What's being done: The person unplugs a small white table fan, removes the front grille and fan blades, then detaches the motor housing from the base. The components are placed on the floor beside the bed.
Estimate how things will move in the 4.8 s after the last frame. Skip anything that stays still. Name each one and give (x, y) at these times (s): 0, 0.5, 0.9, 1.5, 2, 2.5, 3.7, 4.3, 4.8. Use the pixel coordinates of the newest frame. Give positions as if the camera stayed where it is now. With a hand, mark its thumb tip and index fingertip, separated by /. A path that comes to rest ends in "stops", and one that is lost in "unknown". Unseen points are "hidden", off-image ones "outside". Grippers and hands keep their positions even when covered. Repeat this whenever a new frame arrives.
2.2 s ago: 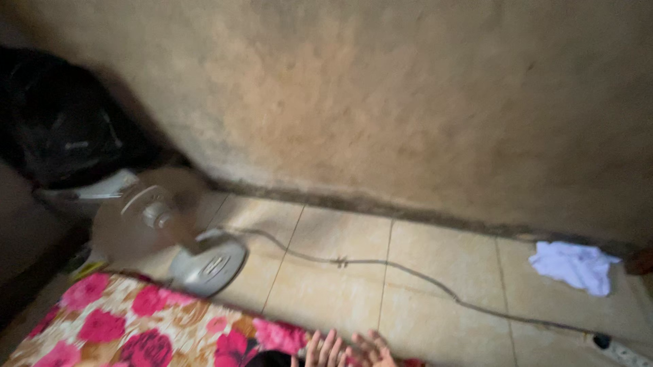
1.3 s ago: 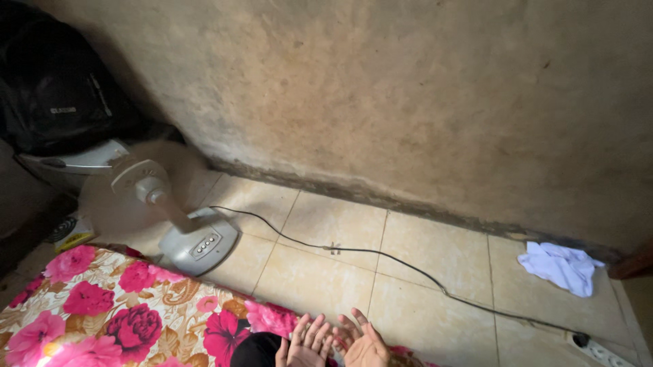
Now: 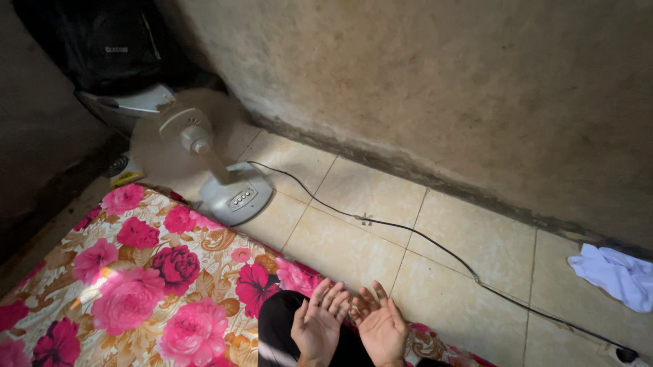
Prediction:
left hand: (304, 301)/(327, 281) (264, 290)/(287, 267) (241, 281)/(260, 258) (225, 241)/(226, 234) (231, 236)/(223, 227) (230, 231)/(223, 226) (234, 238)/(225, 229) (246, 267)/(251, 258) (255, 264)/(261, 256)
right hand: (391, 299)/(375, 283) (358, 282)/(342, 269) (317, 269)/(302, 259) (261, 235)/(257, 232) (250, 226)/(245, 203) (243, 225)/(234, 201) (241, 229)/(244, 213) (286, 263)/(282, 258) (296, 273)/(293, 266)

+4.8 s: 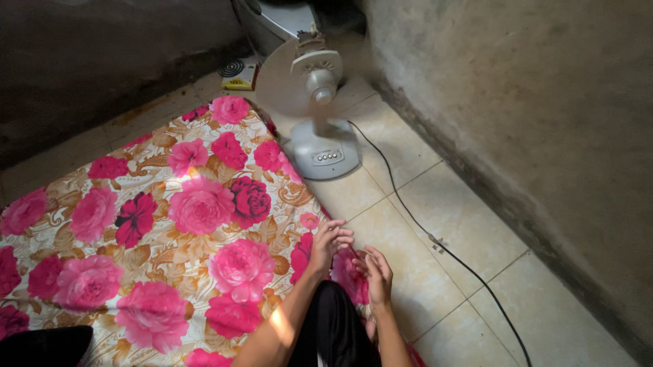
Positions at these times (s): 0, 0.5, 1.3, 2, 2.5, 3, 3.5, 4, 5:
small white table fan: (320, 108) (320, 108) (320, 108) (324, 117) (335, 121) (352, 136) (378, 154) (411, 173) (461, 197)
left hand: (335, 229)/(342, 223) (340, 209)/(344, 202) (334, 131)/(326, 131) (332, 136)/(330, 131) (342, 143)/(340, 136) (355, 155)/(351, 145) (372, 171)/(368, 158) (403, 177)/(399, 160) (454, 193)/(453, 173)
right hand: (369, 257)/(366, 247) (355, 243)/(354, 236) (360, 188)/(376, 179) (355, 172)/(367, 161) (362, 176)/(373, 167) (375, 189)/(382, 178) (394, 204)/(396, 196) (419, 226)/(418, 219) (455, 250)/(461, 242)

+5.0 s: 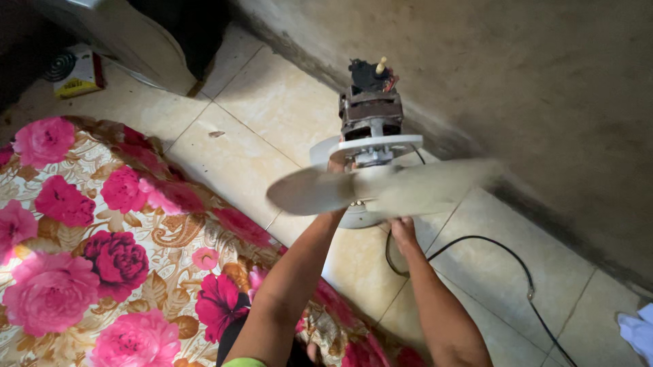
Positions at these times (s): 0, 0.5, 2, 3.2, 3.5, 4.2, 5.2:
small white table fan: (369, 165) (371, 163) (383, 186) stops
left hand: (358, 164)/(349, 141) (361, 162)/(356, 142) (383, 298)/(371, 267) outside outside outside outside
right hand: (386, 214)/(392, 201) (385, 214)/(390, 201) (393, 297)/(415, 263) outside outside outside outside

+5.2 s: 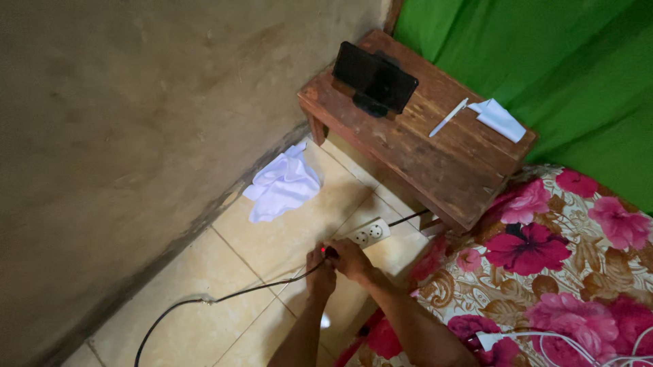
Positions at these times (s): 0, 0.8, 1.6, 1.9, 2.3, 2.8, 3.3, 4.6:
black power cord with plug: (331, 253) (328, 257) (332, 255) (331, 263) (302, 284) (303, 309) (294, 329) (294, 329)
left hand: (330, 262)/(321, 243) (328, 267)/(324, 245) (329, 272)/(324, 255) (335, 306)/(313, 284) outside outside outside outside
right hand: (329, 259)/(325, 245) (328, 263)/(329, 256) (325, 264)/(325, 252) (324, 271)/(323, 261) (291, 293)/(295, 288) (287, 331)/(302, 306) outside outside

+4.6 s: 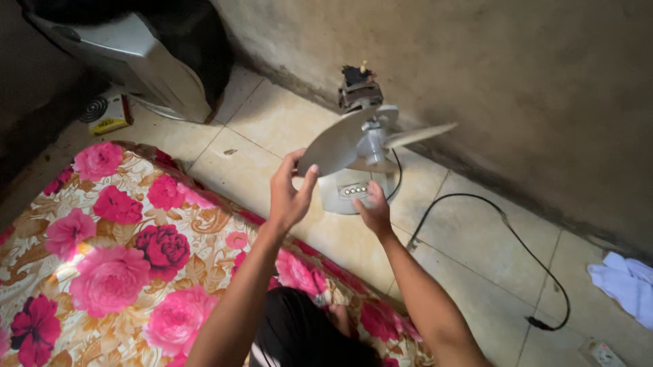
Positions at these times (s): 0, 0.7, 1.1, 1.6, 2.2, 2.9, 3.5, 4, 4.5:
small white table fan: (362, 146) (369, 151) (367, 154) (355, 163) (358, 158) (354, 149) (357, 151) (356, 146) (360, 146)
left hand: (316, 167)/(309, 150) (307, 171)/(308, 159) (335, 200)/(335, 183) (412, 233)/(398, 206) (408, 238)/(392, 213) (400, 244)/(389, 216) (406, 239)/(393, 210) (404, 237)/(393, 209) (409, 228)/(399, 204)
right hand: (355, 203)/(371, 186) (335, 155)/(348, 148) (333, 155)/(349, 149) (330, 192)/(330, 182) (412, 170)/(404, 165) (410, 151)/(410, 144) (418, 144)/(415, 148) (423, 140)/(419, 138) (425, 137)/(421, 132)

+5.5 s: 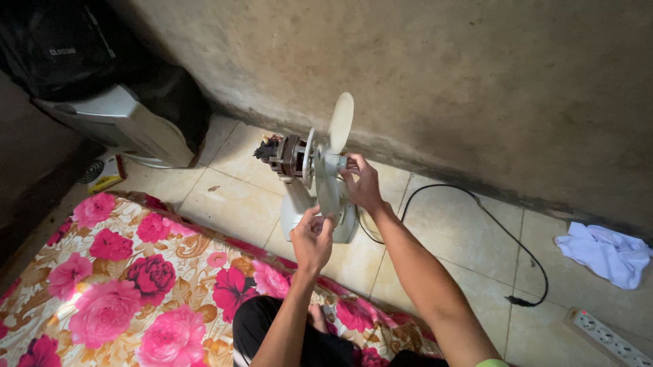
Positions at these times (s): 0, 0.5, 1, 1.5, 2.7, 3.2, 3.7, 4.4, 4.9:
left hand: (330, 215)/(325, 206) (339, 218)/(329, 207) (332, 217)/(326, 211) (335, 217)/(323, 206) (327, 213)/(317, 194) stops

